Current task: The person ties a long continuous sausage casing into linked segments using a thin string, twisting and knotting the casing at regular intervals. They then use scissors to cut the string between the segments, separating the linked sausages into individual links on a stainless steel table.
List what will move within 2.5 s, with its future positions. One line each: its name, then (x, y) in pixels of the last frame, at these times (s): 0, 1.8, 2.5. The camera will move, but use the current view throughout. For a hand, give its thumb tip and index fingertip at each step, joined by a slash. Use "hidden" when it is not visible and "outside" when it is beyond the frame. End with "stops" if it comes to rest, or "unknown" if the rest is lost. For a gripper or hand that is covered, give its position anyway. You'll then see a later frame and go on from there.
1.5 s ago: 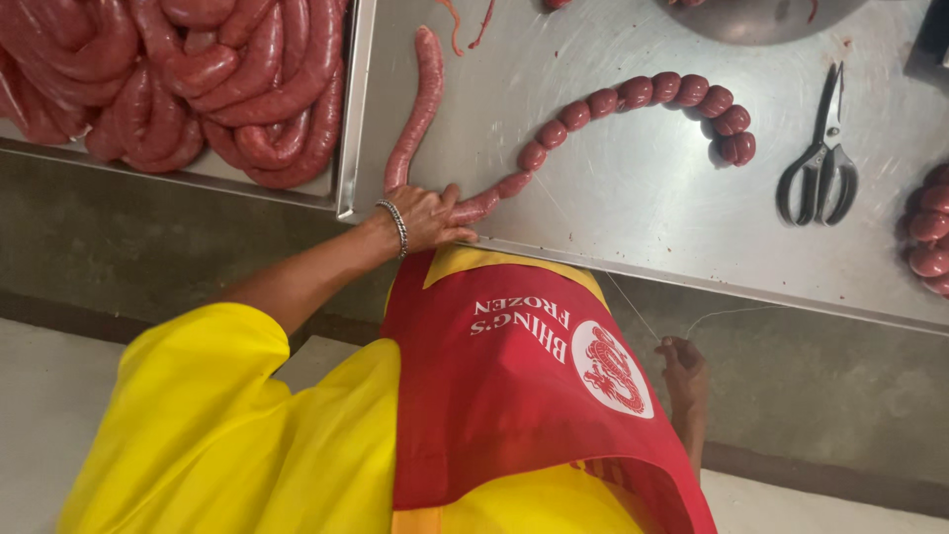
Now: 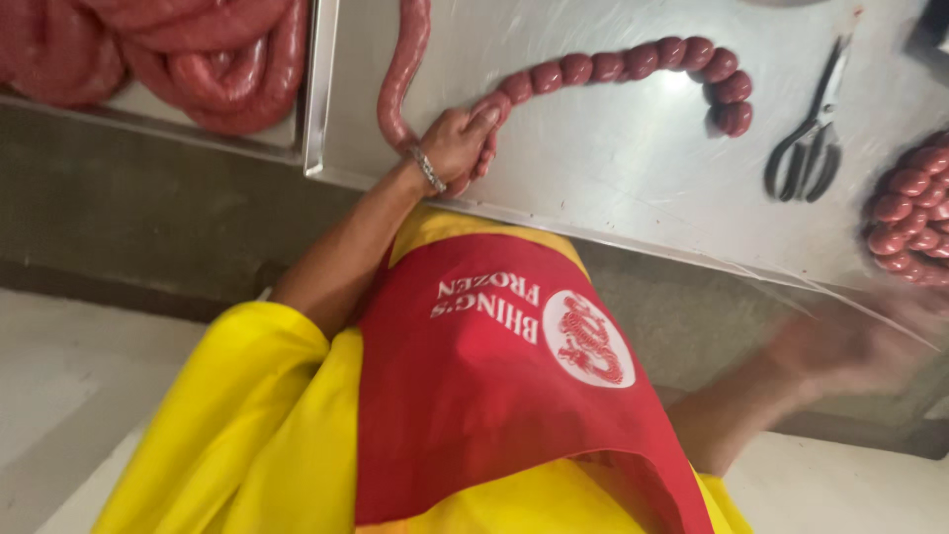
partly linked red sausage: (515, 89) (503, 80) (549, 58)
left hand: (496, 111)/(491, 149) (479, 131)/(481, 146) (492, 125)/(498, 143)
right hand: (785, 287)/(777, 279) (675, 307)/(664, 302) (729, 189)/(780, 145)

